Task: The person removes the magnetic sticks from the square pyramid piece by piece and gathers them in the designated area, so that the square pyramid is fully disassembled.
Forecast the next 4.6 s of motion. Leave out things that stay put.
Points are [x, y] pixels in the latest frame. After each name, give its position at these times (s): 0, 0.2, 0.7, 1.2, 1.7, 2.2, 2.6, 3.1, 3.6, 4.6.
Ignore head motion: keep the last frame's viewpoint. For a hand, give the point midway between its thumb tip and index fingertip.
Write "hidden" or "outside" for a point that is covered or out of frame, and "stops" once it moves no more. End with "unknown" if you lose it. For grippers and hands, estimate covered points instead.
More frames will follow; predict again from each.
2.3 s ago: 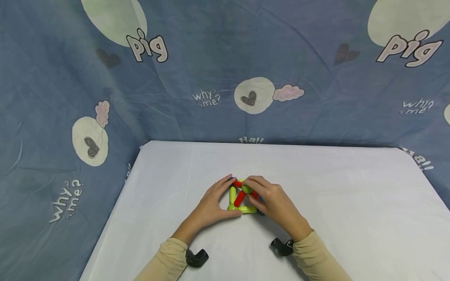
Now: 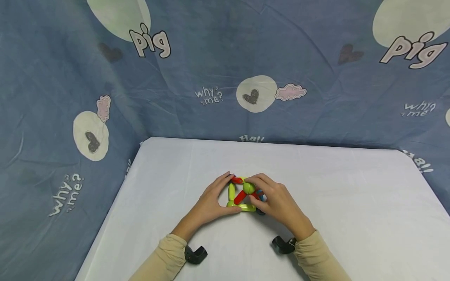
red magnetic stick: hidden hidden [238, 180] [237, 182] [233, 179] [221, 175] [221, 177] [223, 179] stops
right hand: [240, 189] [240, 189] [240, 187] [240, 188] [240, 188] [240, 188] [244, 186] [254, 184] stops

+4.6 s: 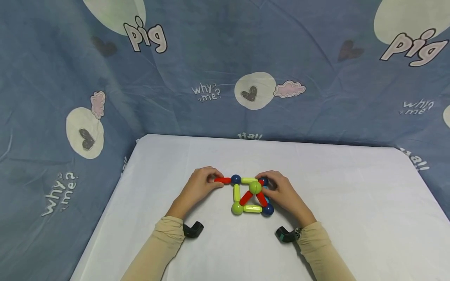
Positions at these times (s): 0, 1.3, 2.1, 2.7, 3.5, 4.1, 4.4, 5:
red magnetic stick: [222, 180] [204, 173] stops
left hand: [217, 181] [200, 174] [198, 173] [198, 172] [197, 170] [201, 168] [212, 170] [247, 187]

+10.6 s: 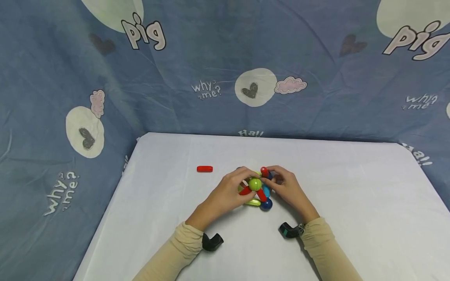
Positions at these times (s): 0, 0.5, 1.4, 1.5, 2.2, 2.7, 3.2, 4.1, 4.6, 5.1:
red magnetic stick: [265, 173] [262, 174] [259, 172] [258, 172] [256, 174] [256, 173] [255, 173] [255, 172] [237, 151] [231, 149]
left hand: [251, 186] [244, 171] [254, 172] [252, 172] [250, 174] [250, 174] [249, 173] [249, 171] [231, 153] [222, 152]

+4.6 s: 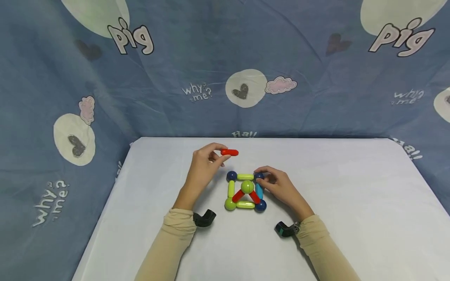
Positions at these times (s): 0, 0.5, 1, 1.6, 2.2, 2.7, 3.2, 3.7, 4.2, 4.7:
red magnetic stick: [229, 152] [223, 151] [212, 154] [180, 166] [175, 173] stops
left hand: [224, 154] [215, 154] [203, 156] [174, 166] [168, 173] [169, 171] [169, 170] [178, 165] [217, 182] [232, 196]

